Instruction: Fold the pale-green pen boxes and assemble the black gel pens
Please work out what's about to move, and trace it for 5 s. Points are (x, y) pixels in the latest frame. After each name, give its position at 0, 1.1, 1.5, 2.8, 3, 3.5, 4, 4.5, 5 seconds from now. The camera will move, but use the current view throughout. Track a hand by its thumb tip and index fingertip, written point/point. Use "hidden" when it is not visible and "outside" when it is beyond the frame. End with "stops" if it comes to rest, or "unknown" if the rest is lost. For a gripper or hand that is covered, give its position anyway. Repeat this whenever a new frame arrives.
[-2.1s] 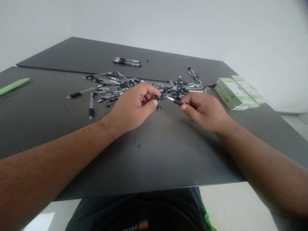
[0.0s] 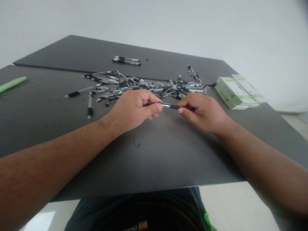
black gel pen: (173, 107) (173, 108) (173, 108) (173, 106) (177, 100) (151, 72) (127, 65) (121, 61) (123, 60)
clear pen cap with black clip: (165, 105) (165, 106) (165, 107) (164, 103) (169, 97) (145, 73) hidden hidden hidden
left hand: (162, 107)/(161, 108) (163, 108)/(160, 112) (162, 109)/(160, 112) (158, 105)/(155, 103) (156, 107)/(155, 108) (163, 117)/(161, 118) (162, 119)/(159, 121) (158, 113)/(156, 115) (157, 112)/(157, 114)
right hand: (176, 110)/(178, 111) (176, 111)/(177, 113) (175, 112)/(177, 114) (179, 109)/(177, 111) (184, 103)/(179, 104) (161, 75)/(157, 75) (134, 69)/(133, 69) (129, 63)/(128, 64) (174, 78)/(173, 77)

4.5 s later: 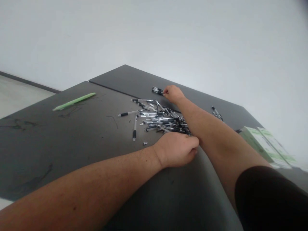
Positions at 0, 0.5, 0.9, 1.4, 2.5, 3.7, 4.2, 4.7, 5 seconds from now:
clear pen barrel with black grip: (234, 165) (234, 165) (234, 165) (234, 165) (221, 154) (224, 149) (219, 146) (228, 142) (227, 151)
left hand: (194, 150)/(191, 152) (193, 149)/(192, 151) (192, 148)/(190, 150) (193, 149)/(189, 149) (192, 150)/(189, 150) (192, 151)/(189, 152) (192, 152)/(190, 153) (191, 152)/(190, 154) (196, 154)/(197, 151)
right hand: (166, 95)/(164, 94) (209, 121)/(207, 119) (229, 145)/(226, 144) (238, 162)/(226, 157) (224, 157)/(220, 154) (218, 149)/(217, 149) (212, 145)/(212, 146) (219, 140)/(215, 137) (217, 147)/(210, 142)

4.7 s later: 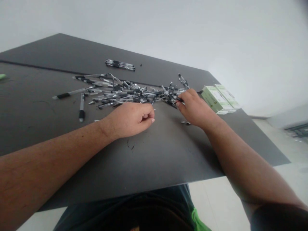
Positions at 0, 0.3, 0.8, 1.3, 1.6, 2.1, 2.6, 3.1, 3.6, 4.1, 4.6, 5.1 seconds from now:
clear pen barrel with black grip: (180, 100) (176, 106) (165, 120) (171, 113) (170, 114) (179, 95) (173, 99) (172, 99) (171, 101) (168, 106) (164, 112) (190, 111)
thin black ink refill: hidden hidden (157, 119) (157, 111) (157, 111) (154, 95) (150, 91) (150, 92) (150, 93) (157, 105) (157, 111) hidden
left hand: (149, 119)/(149, 121) (152, 119)/(155, 116) (153, 120)/(151, 122) (149, 108)/(148, 111) (149, 108)/(148, 111) (144, 93)/(141, 96) (136, 84)/(134, 89) (136, 86)/(134, 90) (138, 88)/(135, 91) (150, 106)/(151, 108) (154, 113)/(159, 109) (152, 114)/(158, 108)
right hand: (178, 103)/(176, 101) (173, 108)/(168, 106) (168, 120)/(160, 120) (168, 116)/(162, 115) (167, 117)/(162, 116) (179, 101)/(178, 99) (176, 103)/(172, 103) (176, 104)/(172, 104) (175, 104)/(171, 104) (171, 110)/(168, 107) (167, 116)/(166, 114) (186, 122)/(185, 117)

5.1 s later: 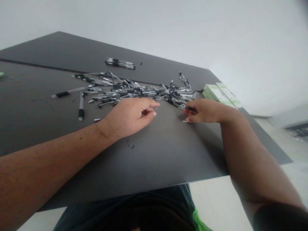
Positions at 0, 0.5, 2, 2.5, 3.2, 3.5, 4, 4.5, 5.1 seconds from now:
clear pen barrel with black grip: (191, 109) (183, 113) (174, 108) (168, 108) (166, 112) (166, 113) (167, 114) (167, 115) (164, 115)
silver pen tip cone: (185, 121) (181, 121) (154, 107) (154, 105) (156, 111) (157, 112) stops
left hand: (153, 113)/(158, 106) (153, 113)/(158, 108) (154, 109)/(155, 109) (155, 107)/(153, 105) (155, 112)/(157, 111) (155, 113)/(157, 113) (155, 113)/(157, 114) stops
right hand: (187, 121)/(186, 116) (185, 122)/(184, 121) (168, 117)/(167, 110) (169, 111)/(164, 110) (167, 114)/(159, 112) (166, 115)/(159, 111) (167, 116)/(163, 112) (166, 118)/(165, 116) (166, 117)/(164, 118)

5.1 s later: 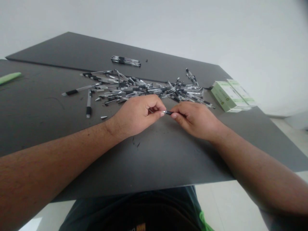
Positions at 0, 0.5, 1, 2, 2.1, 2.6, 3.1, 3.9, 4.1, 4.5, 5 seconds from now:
clear pen barrel with black grip: (170, 113) (172, 115) (170, 114) (171, 115) (171, 115) (171, 115) (171, 116) (204, 106) (199, 110) (198, 112) (190, 106)
silver pen tip cone: (164, 112) (165, 113) (165, 112) (164, 113) (164, 113) (164, 114) (164, 114) (195, 105) (191, 110) (190, 111) (185, 103)
clear pen cap with black clip: hidden hidden hidden hidden hidden hidden hidden (198, 121) (198, 121) (197, 119) (182, 114)
right hand: (172, 116)/(169, 116) (171, 118)/(170, 116) (172, 117)/(170, 117) (171, 118)/(170, 118) (171, 118)/(170, 118) (171, 119)/(171, 119) (171, 119)/(170, 119) (198, 115)/(200, 112) (199, 121)/(198, 117) (201, 122)/(198, 120) (184, 117)/(183, 114)

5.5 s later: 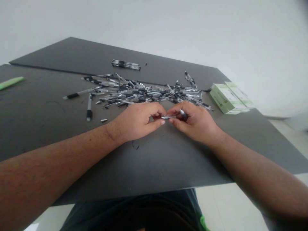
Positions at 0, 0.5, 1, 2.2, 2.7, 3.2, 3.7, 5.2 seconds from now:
clear pen barrel with black grip: (184, 114) (185, 108) (179, 109) (172, 112) stops
silver pen tip cone: (181, 111) (180, 104) (172, 107) hidden hidden hidden hidden hidden
clear pen cap with black clip: (168, 117) (164, 110) (163, 107) (164, 111) stops
left hand: (161, 120)/(164, 118) (158, 111)/(159, 108) (156, 108)/(158, 105) (159, 113)/(161, 110) stops
right hand: (173, 120)/(167, 115) (175, 117)/(175, 106) (178, 111)/(172, 110) (175, 115)/(171, 113) (174, 115)/(171, 114) (177, 115)/(173, 113) (176, 113)/(175, 113) (177, 114)/(177, 115)

